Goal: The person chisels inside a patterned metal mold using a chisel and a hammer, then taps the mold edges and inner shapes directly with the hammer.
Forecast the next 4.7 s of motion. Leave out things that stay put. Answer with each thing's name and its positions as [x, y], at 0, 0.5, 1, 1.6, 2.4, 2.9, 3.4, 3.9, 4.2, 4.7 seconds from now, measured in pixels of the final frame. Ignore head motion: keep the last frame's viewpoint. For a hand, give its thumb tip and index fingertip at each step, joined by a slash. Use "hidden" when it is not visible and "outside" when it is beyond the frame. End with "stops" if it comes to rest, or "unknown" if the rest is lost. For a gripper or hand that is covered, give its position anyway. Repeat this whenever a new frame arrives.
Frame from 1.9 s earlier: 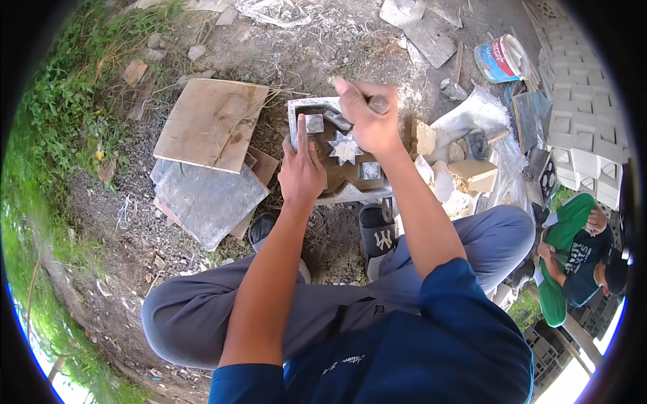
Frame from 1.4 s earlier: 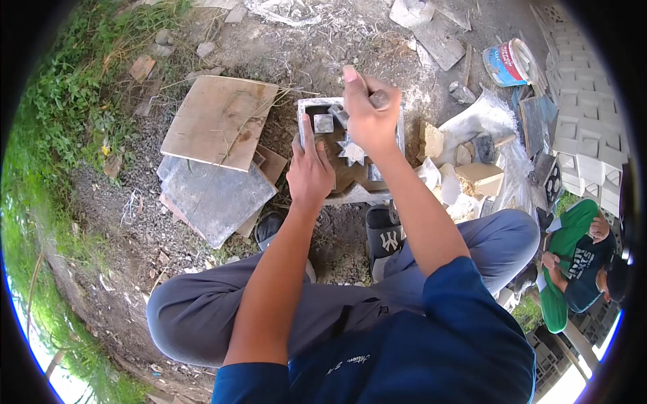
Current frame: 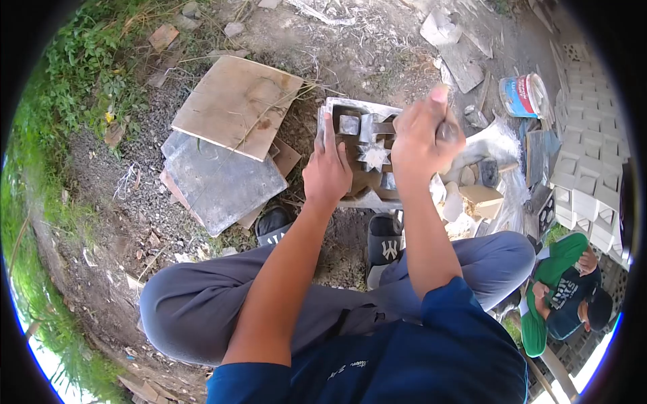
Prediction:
T-handled metal tamping hammer: [394, 128] [404, 125] [401, 118] [395, 119] [406, 121] [471, 139] [500, 140] [476, 130] [444, 132] [432, 122]
left hand: [340, 138]/[320, 107] [341, 146]/[323, 114] [341, 147]/[324, 115] [342, 145]/[327, 114] [343, 142]/[328, 110] [343, 146]/[328, 114] [345, 146]/[330, 114] [348, 147]/[332, 115] [365, 146]/[348, 109] [447, 118]/[438, 122]
right hand: [419, 79]/[402, 118] [429, 80]/[414, 119] [406, 67]/[402, 108] [384, 84]/[392, 117] [395, 89]/[404, 124] [519, 118]/[502, 162] [532, 126]/[516, 138] [508, 102]/[478, 102] [460, 99]/[447, 99] [448, 146]/[439, 128]

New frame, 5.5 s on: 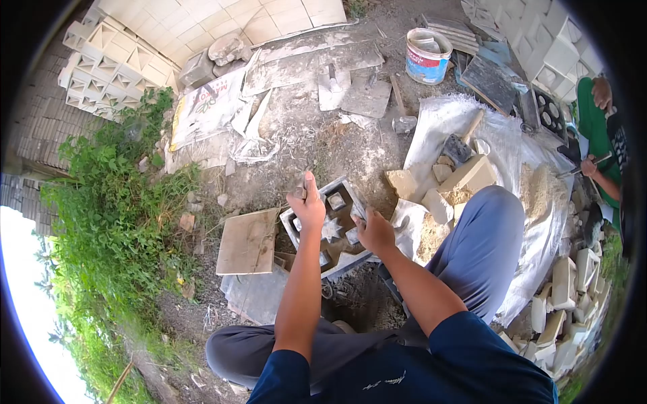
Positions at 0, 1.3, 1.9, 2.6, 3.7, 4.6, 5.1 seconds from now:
T-handled metal tamping hammer: [305, 192] [305, 204] [313, 206] [308, 210] stops
left hand: [307, 172]/[309, 196] [265, 200]/[294, 200] [280, 193]/[308, 203] [264, 204]/[297, 214] [267, 198]/[295, 208] [261, 210]/[292, 212] [248, 198]/[284, 194]

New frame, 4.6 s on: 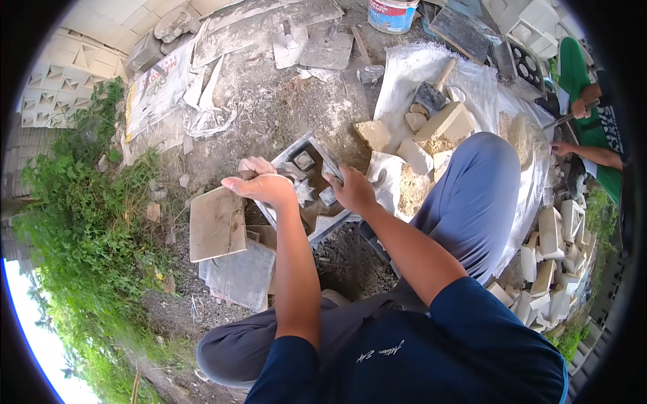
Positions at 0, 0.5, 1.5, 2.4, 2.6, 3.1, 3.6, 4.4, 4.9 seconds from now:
T-handled metal tamping hammer: [271, 172] [271, 171] [294, 159] [297, 163] [295, 163] [249, 182] [248, 209] [260, 203] [256, 207]
left hand: [219, 184]/[255, 179] [200, 172]/[242, 160] [266, 146]/[289, 155] [261, 148]/[285, 164] [256, 152]/[285, 167] [175, 190]/[222, 193] [186, 210]/[225, 211] [210, 202]/[243, 204] [204, 211]/[236, 216]

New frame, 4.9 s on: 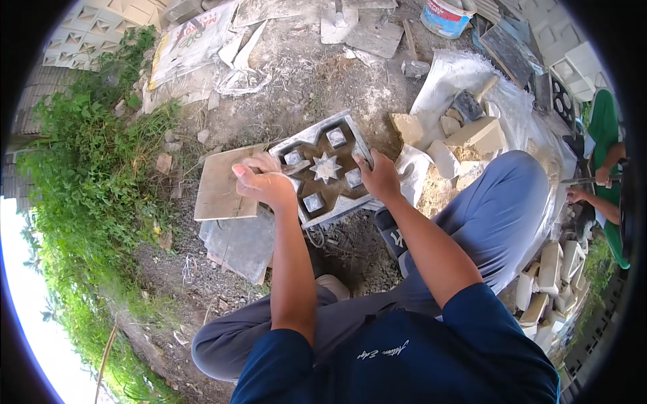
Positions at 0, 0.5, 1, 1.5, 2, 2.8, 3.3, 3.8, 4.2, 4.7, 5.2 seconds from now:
T-handled metal tamping hammer: [285, 171] [289, 175] [285, 171] [274, 171] [275, 173] [266, 182] [271, 182] [258, 184] [276, 180] [269, 182] [279, 181]
left hand: [228, 164]/[261, 177] [235, 174]/[268, 182] [231, 165]/[260, 178] [224, 168]/[256, 182] [231, 162]/[263, 177] [229, 174]/[263, 189] [239, 162]/[264, 183] [210, 173]/[244, 191] [240, 159]/[265, 178] [226, 183]/[261, 193] [238, 149]/[268, 169]

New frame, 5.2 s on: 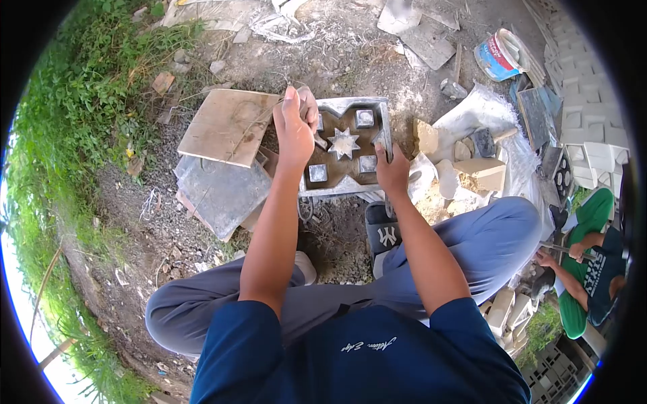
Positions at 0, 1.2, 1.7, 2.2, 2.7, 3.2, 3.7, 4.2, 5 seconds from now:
T-handled metal tamping hammer: [315, 137] [320, 145] [323, 147] [315, 147] [318, 143] [332, 169] [331, 160] [333, 155] [330, 154]
left hand: [285, 85]/[305, 121] [302, 111]/[304, 145] [272, 111]/[289, 148] [268, 110]/[281, 145] [295, 107]/[299, 142] [296, 155]/[317, 173] [279, 138]/[308, 168] [303, 132]/[313, 167] [293, 119]/[301, 154]

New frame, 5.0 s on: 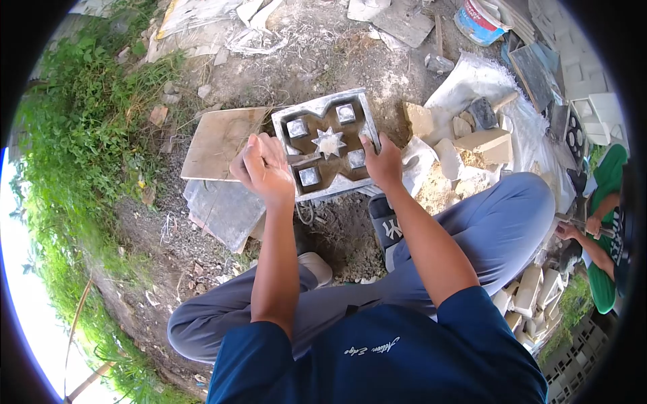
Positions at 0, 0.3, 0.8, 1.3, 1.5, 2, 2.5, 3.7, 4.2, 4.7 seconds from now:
T-handled metal tamping hammer: [293, 162] [292, 160] [293, 156] [298, 157] [292, 158] [295, 159] [295, 159] [292, 162] [298, 160] [305, 157]
left hand: [250, 137]/[267, 167] [255, 135]/[268, 166] [261, 125]/[269, 148] [271, 126]/[273, 156] [260, 136]/[269, 163] [263, 146]/[276, 171] [263, 140]/[274, 166] [243, 149]/[263, 166] [258, 139]/[273, 160] [281, 140]/[286, 172]

